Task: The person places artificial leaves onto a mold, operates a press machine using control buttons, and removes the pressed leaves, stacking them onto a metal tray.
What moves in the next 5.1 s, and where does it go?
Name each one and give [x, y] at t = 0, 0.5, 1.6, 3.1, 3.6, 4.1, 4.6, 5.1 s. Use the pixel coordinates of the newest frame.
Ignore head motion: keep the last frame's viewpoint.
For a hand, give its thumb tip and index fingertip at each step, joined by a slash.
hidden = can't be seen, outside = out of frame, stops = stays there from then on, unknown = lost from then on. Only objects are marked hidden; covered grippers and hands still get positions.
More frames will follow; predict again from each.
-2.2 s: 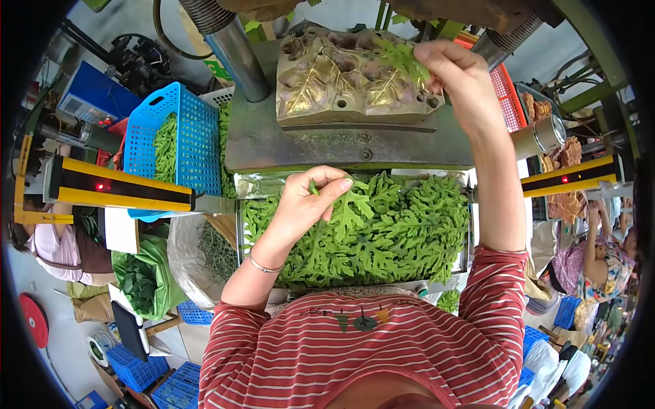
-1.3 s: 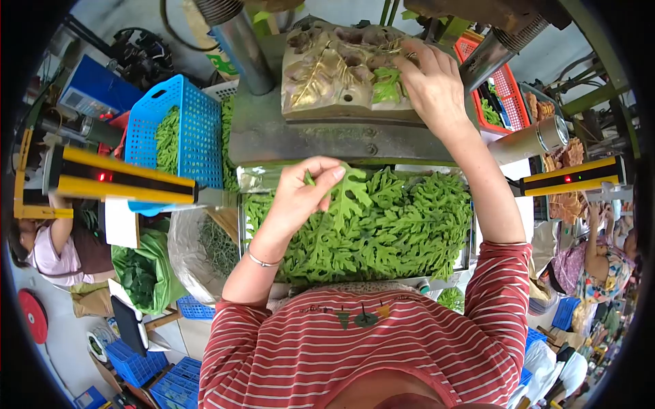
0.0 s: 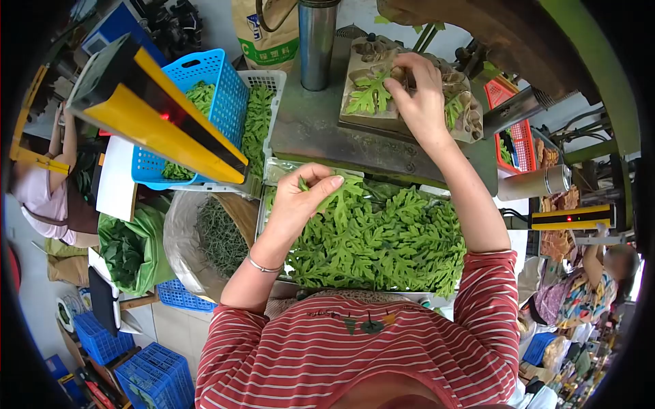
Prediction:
green artificial leaf: hidden [336, 182] [425, 110] hidden hidden hidden [407, 65] hidden
green artificial leaf: hidden hidden hidden [407, 221] [410, 234] [447, 165] hidden hidden
left hand: [337, 179]/[334, 180] [343, 182]/[337, 178] [382, 192]/[381, 188] [399, 221]/[400, 213] [404, 225]/[413, 213] [405, 201]/[412, 186] [407, 190]/[414, 180] [408, 191]/[408, 157]
right hand: [390, 83]/[394, 69] [390, 125]/[390, 113] [436, 114]/[435, 117] [420, 225]/[406, 206] [426, 221]/[420, 207] [458, 173]/[456, 174] [476, 88]/[471, 79] [479, 89]/[474, 77]

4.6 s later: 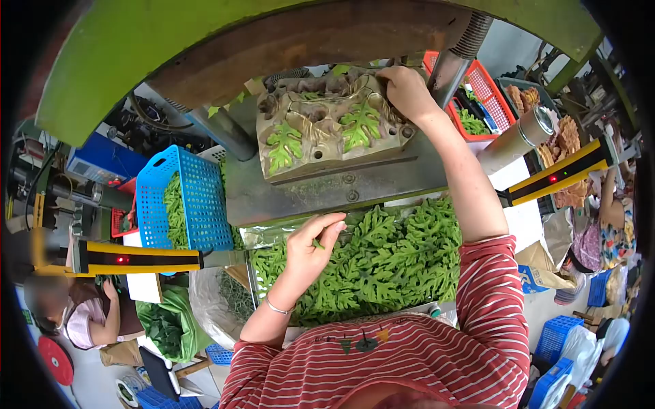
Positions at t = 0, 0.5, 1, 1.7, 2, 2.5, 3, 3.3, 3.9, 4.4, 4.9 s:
small green artificial leaf: hidden hidden [331, 262] [343, 80] [343, 88] [349, 85] stops
small green artificial leaf: hidden hidden hidden [305, 220] [297, 218] [304, 233] [275, 105] stops
small green artificial leaf: hidden hidden hidden hidden hidden hidden [280, 226] [277, 231] [338, 157] [318, 130] [313, 128]
left hand: [342, 226]/[344, 215] [345, 226]/[334, 193] [331, 263]/[330, 243] [299, 213]/[302, 211] [298, 216]/[300, 216] [295, 248]/[297, 246] [266, 224]/[266, 216] [267, 231]/[268, 226] [323, 263]/[325, 255] [308, 239]/[311, 231] [244, 289]/[244, 283]
right hand: [391, 79]/[384, 72] [387, 82]/[377, 71] [337, 260]/[340, 254] [357, 80]/[360, 75] [352, 81]/[356, 74] [305, 227]/[311, 222] [270, 96]/[277, 95] [269, 103]/[268, 91] [332, 135]/[330, 131] [318, 118]/[319, 114] [315, 181]/[308, 167]

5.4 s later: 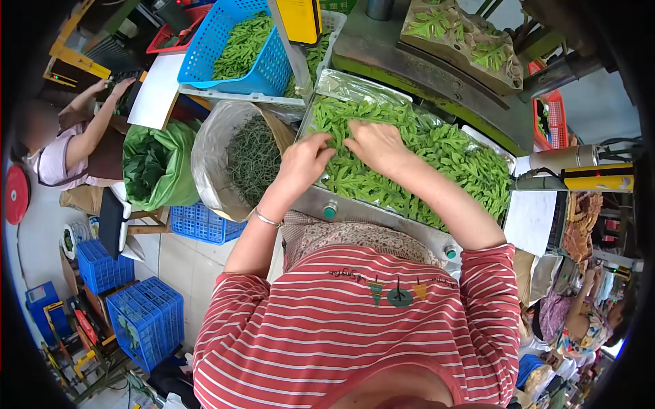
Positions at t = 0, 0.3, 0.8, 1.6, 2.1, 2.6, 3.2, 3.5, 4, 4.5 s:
small green artificial leaf: hidden hidden hidden [435, 130] [480, 125] [445, 116] [484, 121] [469, 138] [478, 122] [513, 64]
left hand: [328, 152]/[327, 142] [339, 156]/[338, 144] [381, 132]/[376, 142] [432, 118]/[422, 113] [466, 139]/[459, 92] [455, 106]/[462, 107] [451, 117]/[452, 116] [462, 132]/[459, 130] [457, 127]/[456, 121] [465, 87]/[471, 85]
right hand: [358, 140]/[360, 136] [359, 135]/[362, 137] [410, 145]/[415, 130] [430, 153]/[428, 147] [486, 144]/[477, 146] [449, 142]/[442, 140] [492, 108]/[489, 96] [474, 120]/[471, 103] [490, 117]/[486, 114] [521, 64]/[519, 59]

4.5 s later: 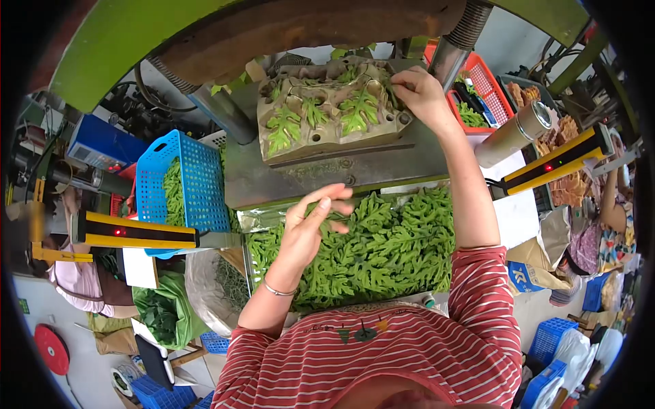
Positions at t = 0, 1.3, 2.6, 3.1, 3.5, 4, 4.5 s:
artificial leaf sprig with stem: hidden [331, 95] [357, 313] [358, 311] [375, 329] [383, 332] [391, 334]
left hand: [331, 195]/[341, 181] [325, 136]/[331, 134] [303, 321]/[296, 324] [303, 322]/[297, 324] [314, 334]/[309, 326] [359, 350]/[368, 344] [311, 295]/[309, 279]
right hand: [398, 86]/[395, 80] [376, 48]/[363, 45] [414, 294]/[414, 293] [413, 294]/[413, 292] [418, 318]/[416, 320] [344, 362]/[332, 352] [371, 325]/[367, 327]

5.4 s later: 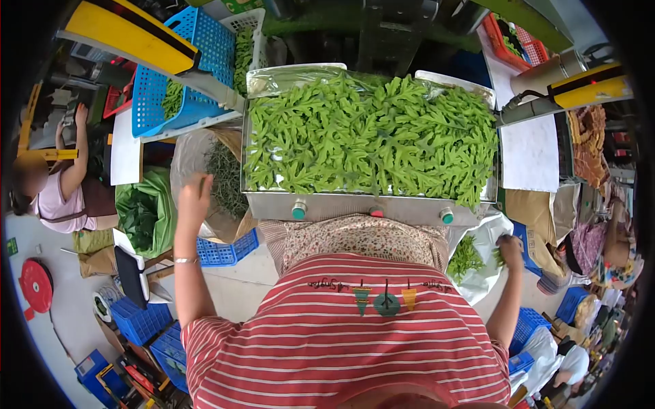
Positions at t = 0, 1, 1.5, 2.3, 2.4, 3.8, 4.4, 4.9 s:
large green artificial leaf: hidden [339, 137] [400, 46] outside outside stops
large green artificial leaf: hidden hidden hidden [364, 77] [360, 72] outside outside outside
green artificial leaf: hidden hidden hidden hidden hidden [320, 66] [336, 37] [381, 26]
left hand: [211, 181]/[210, 181] [317, 139]/[312, 123] [346, 73]/[351, 71] [355, 60]/[357, 57] [351, 52]/[353, 50] [309, 52]/[310, 51] [341, 64]/[335, 51] [323, 80]/[313, 73]
right hand: [495, 241]/[496, 240] [341, 112]/[349, 114] [428, 12]/outside outside outside outside [351, 39]/[342, 42] [405, 14]/[399, 18]

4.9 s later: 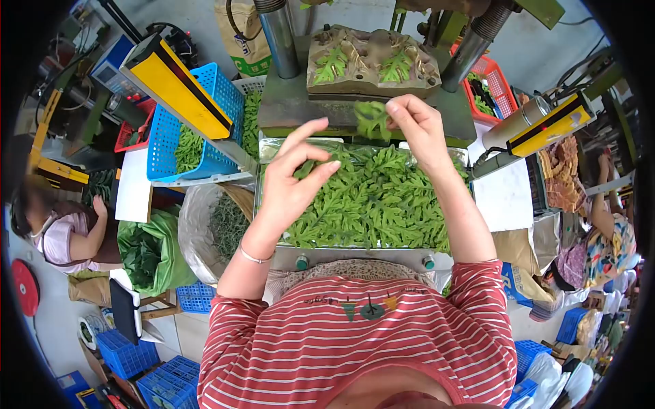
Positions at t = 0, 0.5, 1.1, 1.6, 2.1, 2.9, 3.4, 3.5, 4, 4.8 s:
green artificial leaf: [372, 120] [363, 59] hidden hidden hidden [362, 39] [362, 39] [362, 39] hidden hidden
green artificial leaf: hidden [334, 127] [332, 129] [365, 157] [374, 178] [416, 48] hidden hidden hidden hidden
small green artificial leaf: hidden hidden hidden hidden hidden hidden [334, 149] [336, 149] [336, 140] [342, 173]
left hand: [332, 164]/[326, 159] [342, 130]/[335, 125] [327, 126]/[323, 121] [349, 160]/[345, 153] [362, 174]/[361, 167] [337, 140]/[340, 133] [333, 134]/[344, 133] [334, 135]/[346, 135] [328, 126]/[341, 125] [352, 173]/[352, 171]
right hand: [390, 108]/[385, 111] [374, 50]/[369, 46] [355, 34]/[353, 29] [358, 128]/[358, 142] [375, 148]/[372, 150] [425, 48]/[416, 43] [400, 34]/[389, 28] [385, 41]/[377, 38] [351, 66]/[335, 60] [376, 256]/[365, 240]

